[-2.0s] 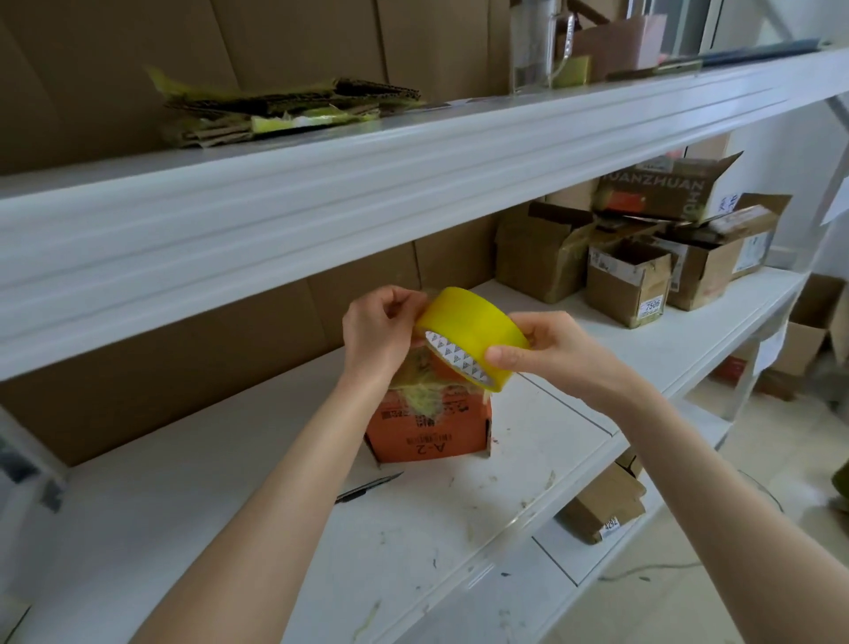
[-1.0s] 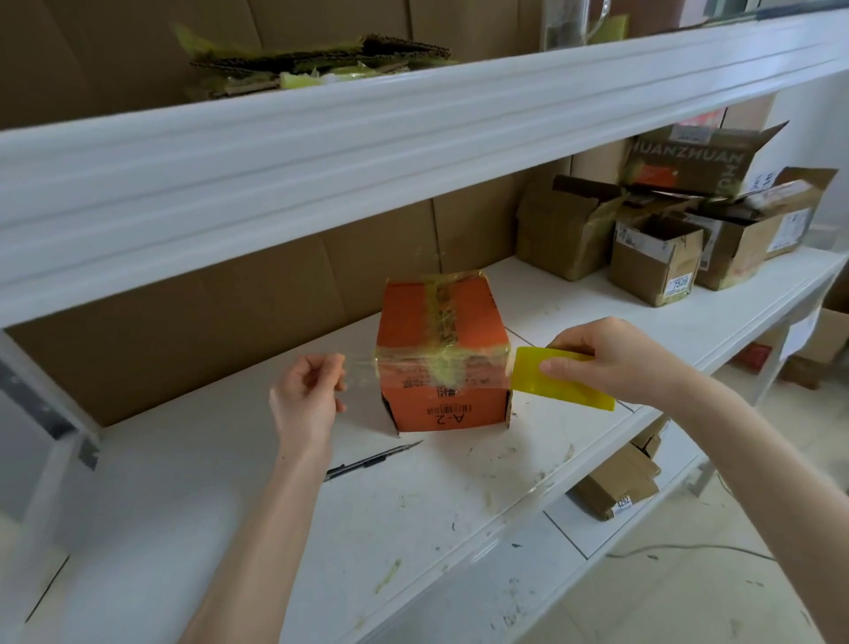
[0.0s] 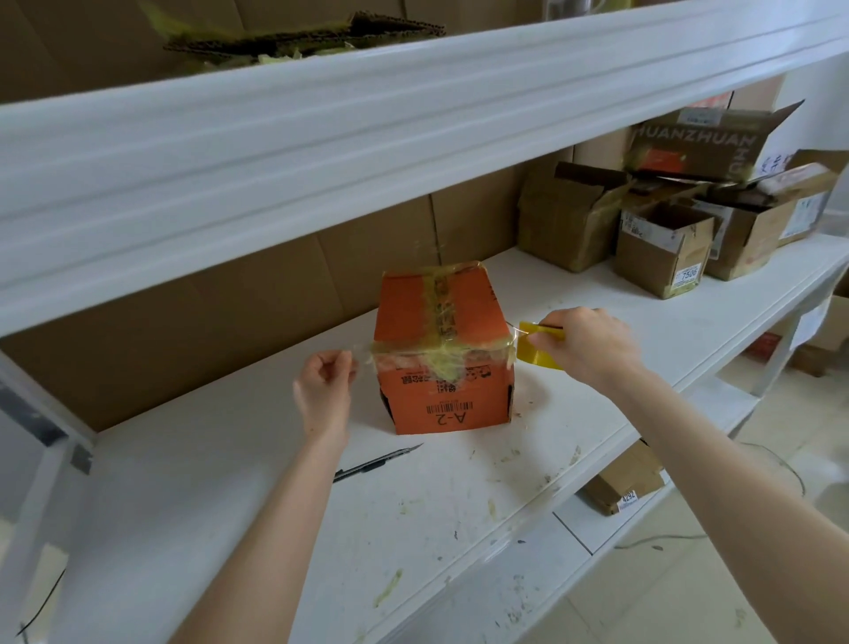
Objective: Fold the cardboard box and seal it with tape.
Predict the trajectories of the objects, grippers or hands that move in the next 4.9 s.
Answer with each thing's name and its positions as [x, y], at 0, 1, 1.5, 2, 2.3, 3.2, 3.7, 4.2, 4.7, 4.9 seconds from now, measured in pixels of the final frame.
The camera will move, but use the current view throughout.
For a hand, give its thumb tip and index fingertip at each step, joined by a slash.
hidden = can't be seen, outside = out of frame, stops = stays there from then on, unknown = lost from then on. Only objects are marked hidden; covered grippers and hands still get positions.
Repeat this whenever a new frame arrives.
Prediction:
yellow tape roll: [539, 345] [536, 366] [568, 359] [538, 387] [536, 393] [546, 394] [542, 391] [538, 393] [556, 407] [557, 407]
orange A-2 cardboard box: [443, 353] [441, 347] [447, 345] [429, 329] stops
slim utility knife: [377, 462] [377, 462] [377, 462] [377, 462] [395, 450] [510, 353] [500, 361] [491, 367] [483, 372] [477, 390]
left hand: [342, 355]/[348, 358] [424, 351]/[435, 321] [412, 341]/[433, 322] [383, 415]/[386, 399] [378, 454]/[372, 458] [473, 366]/[490, 347] [479, 358]/[491, 351] [462, 367]/[478, 354] [458, 377]/[473, 362] [459, 398]/[466, 385]
right hand: [533, 327]/[542, 331] [523, 365]/[525, 359] [545, 338]/[556, 332] [514, 345]/[507, 338] [514, 347]/[510, 340] [524, 339]/[515, 342] [522, 336]/[514, 339] [522, 336]/[512, 344] [538, 341]/[527, 344] [530, 343]/[526, 352]

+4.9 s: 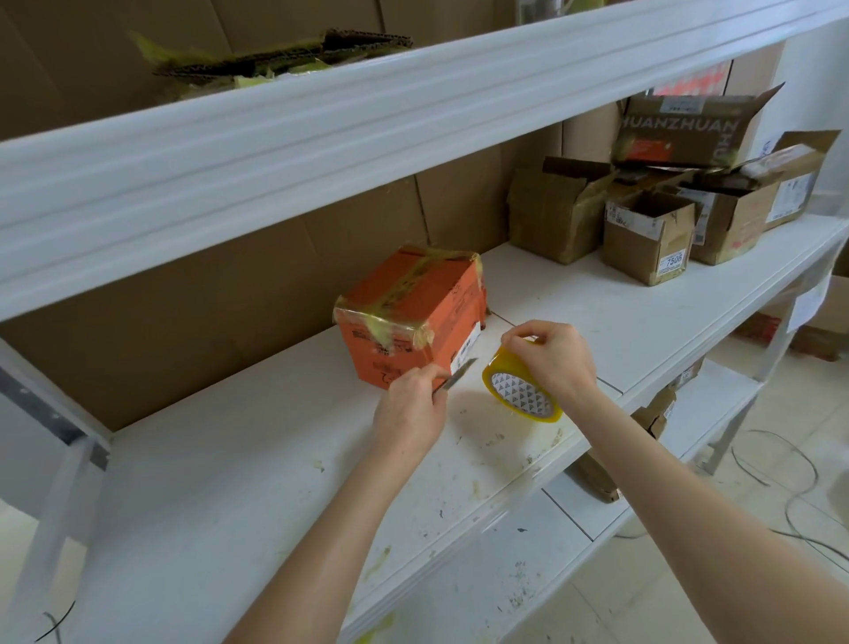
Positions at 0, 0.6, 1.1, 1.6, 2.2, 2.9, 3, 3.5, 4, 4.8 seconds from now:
yellow tape roll: [521, 386] [370, 422] [341, 421] [304, 430] [296, 488] [301, 481] stops
orange A-2 cardboard box: [411, 319] [411, 319] [411, 319] [411, 319] [411, 319] [424, 332] [436, 342] [444, 343] stops
slim utility knife: [455, 376] [242, 521] stops
left hand: [441, 385]/[448, 373] [279, 436]/[277, 425] [301, 402]/[293, 401] [265, 419]/[271, 421] [258, 379]/[267, 375] [374, 311]/[377, 340] [373, 325]/[385, 353] [384, 343]/[380, 346] [370, 353]/[384, 359] [388, 366]/[366, 335]
right hand: [507, 331]/[504, 339] [358, 395]/[350, 380] [327, 406]/[331, 378] [279, 421]/[277, 395] [289, 460]/[288, 451] [453, 311]/[457, 298] [476, 311]/[471, 303] [518, 317]/[497, 312] [490, 331]/[489, 296] [514, 349]/[504, 320]

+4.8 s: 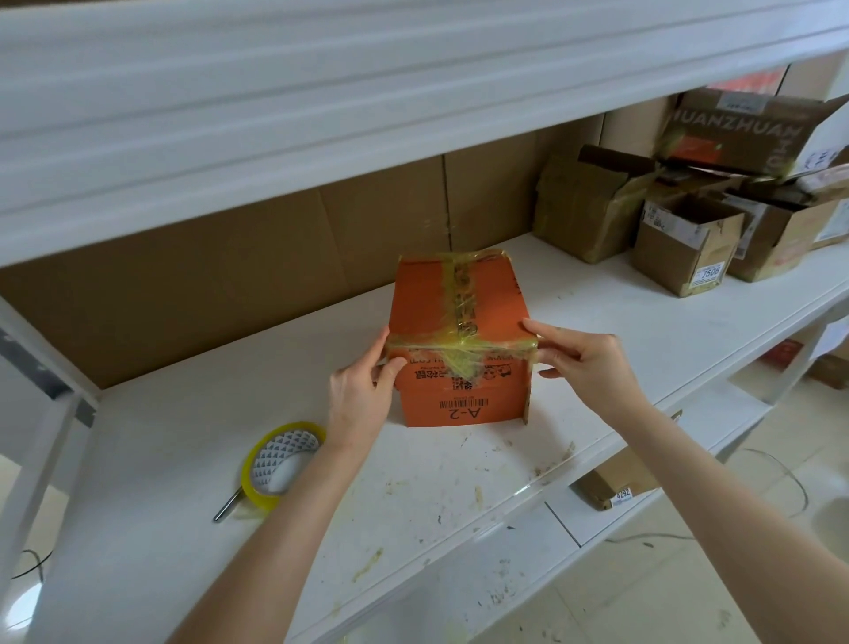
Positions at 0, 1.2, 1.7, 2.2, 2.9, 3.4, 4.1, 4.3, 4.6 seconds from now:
orange A-2 cardboard box: [460, 343] [453, 342] [452, 341] [460, 319] [609, 187] [540, 259] [463, 266] stops
left hand: [399, 357]/[378, 320] [393, 318]/[381, 311] [387, 314]/[400, 328] [412, 287]/[418, 277] [582, 158]/[529, 183] [509, 276]/[489, 267] [479, 287]/[459, 266] [578, 232]/[561, 206] [655, 181]/[605, 176]
right hand: [537, 353]/[529, 321] [495, 325]/[511, 315] [503, 310]/[503, 314] [509, 287]/[519, 262] [649, 183]/[647, 185] [581, 263]/[574, 243] [529, 261]/[519, 241] [591, 215]/[581, 193] [686, 163]/[680, 151]

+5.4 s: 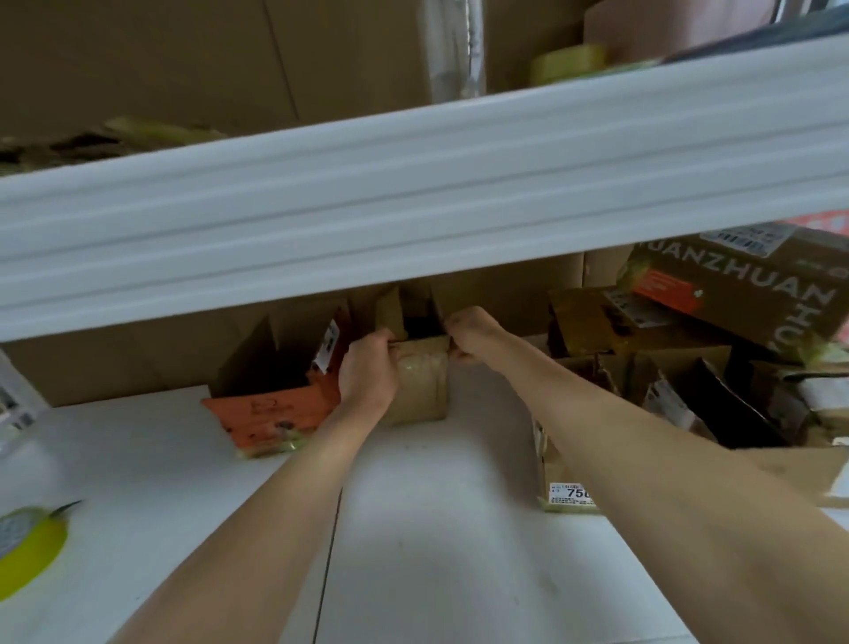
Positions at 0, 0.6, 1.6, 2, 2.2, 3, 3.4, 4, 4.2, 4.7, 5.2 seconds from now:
plain brown open box: [413, 365] [392, 363] stops
small box labelled 7506: [568, 458] [575, 444] [301, 477] [245, 495] [236, 487] stops
ZHUANZHUAN printed box: [743, 285] [743, 285] [743, 285] [743, 285] [743, 285] [765, 279] [735, 276] [712, 289] [671, 280] [589, 285] [453, 364]
left hand: [390, 343]/[396, 343] [553, 402]/[538, 412] [245, 443]/[244, 456] [179, 442]/[165, 419] [288, 426]/[278, 386] [806, 338]/[752, 294] [828, 314]/[758, 241] [783, 288]/[752, 234] [794, 269]/[766, 252] [549, 249]/[557, 256] [421, 372]/[419, 383]
right hand: [449, 323]/[446, 335] [583, 395]/[616, 391] [268, 484]/[289, 457] [207, 517]/[240, 459] [319, 464]/[335, 435] outside outside [790, 298]/[838, 265] [772, 291]/[784, 270] [634, 251]/[643, 239] [481, 376]/[494, 354]

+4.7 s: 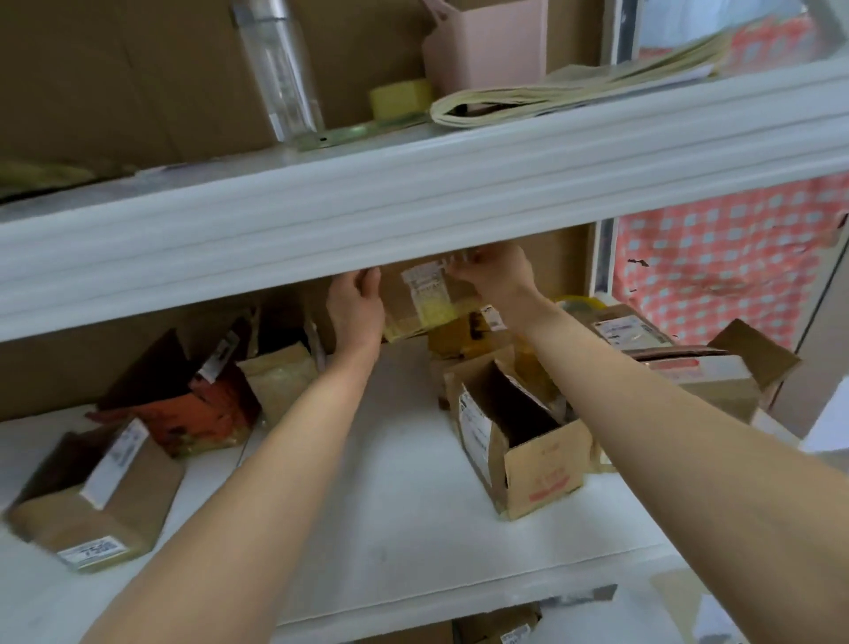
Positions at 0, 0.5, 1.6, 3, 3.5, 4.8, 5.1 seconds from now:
ZHUANZHUAN printed box: [427, 292] [317, 368] [292, 372] stops
open brown box with red logo: [519, 438] [519, 438] [522, 443] [370, 462] [349, 459] [192, 475] [192, 475]
box covered in yellow tape: [478, 343] [478, 343] [478, 343] [431, 370] [450, 359] [414, 372] [445, 360]
left hand: [368, 266]/[378, 272] [282, 377]/[286, 387] [541, 450]/[506, 402] [345, 417]/[326, 380] [288, 424]/[277, 431] [309, 419]/[299, 389] [425, 364]/[388, 373]
right hand: [447, 264]/[465, 252] [343, 377]/[363, 356] [542, 388]/[573, 385] [431, 406]/[439, 371] [456, 387]/[455, 358] [376, 422]/[404, 390] [447, 366]/[495, 342]

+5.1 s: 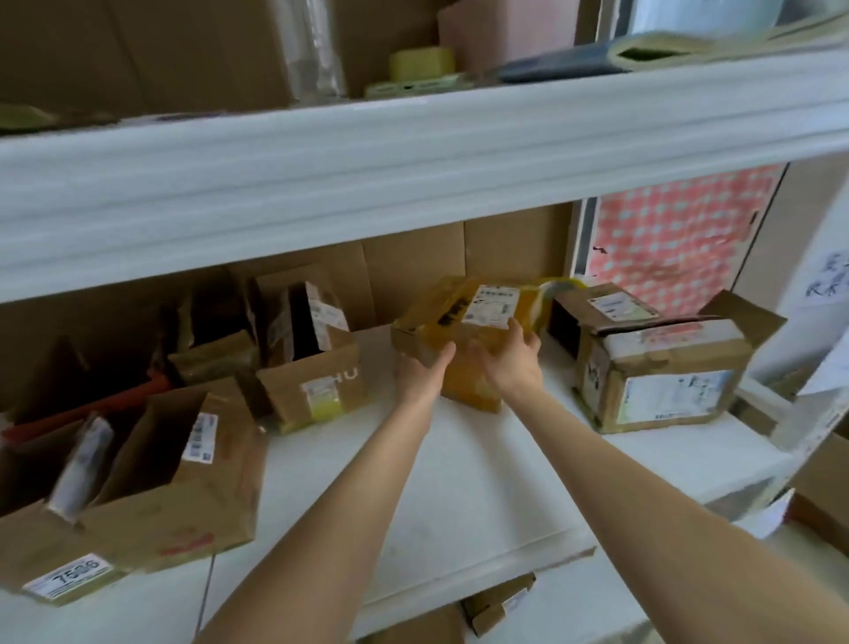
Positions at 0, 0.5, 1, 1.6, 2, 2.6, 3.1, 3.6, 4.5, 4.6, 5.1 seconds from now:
box covered in yellow tape: [470, 335] [480, 324] [465, 342] [390, 327] stops
box with white tape and large shipping label: [670, 374] [670, 374] [670, 374] [670, 374] [670, 374] [651, 372] [441, 405] [294, 430] [282, 451] stops
small brown box with white barcode label: [600, 315] [600, 315] [600, 315] [600, 315] [600, 315] [600, 315] [600, 315] [600, 315] [595, 323] [574, 327] [525, 337]
left hand: [452, 339]/[403, 352] [418, 331]/[430, 354] [442, 375]/[419, 341] [386, 378]/[369, 344] [523, 367]/[497, 339] [617, 376]/[627, 364] [397, 424]/[406, 387] [343, 428]/[349, 385] [589, 340]/[555, 337] [572, 329]/[542, 333] [533, 341]/[516, 345]
right hand: [472, 340]/[513, 317] [529, 341]/[523, 324] [459, 383]/[500, 369] [420, 371]/[432, 340] [572, 363]/[573, 350] [660, 382]/[719, 372] [485, 415]/[505, 398] [382, 423]/[393, 401] [621, 312]/[644, 302] [606, 317]/[619, 312] [548, 320]/[569, 312]

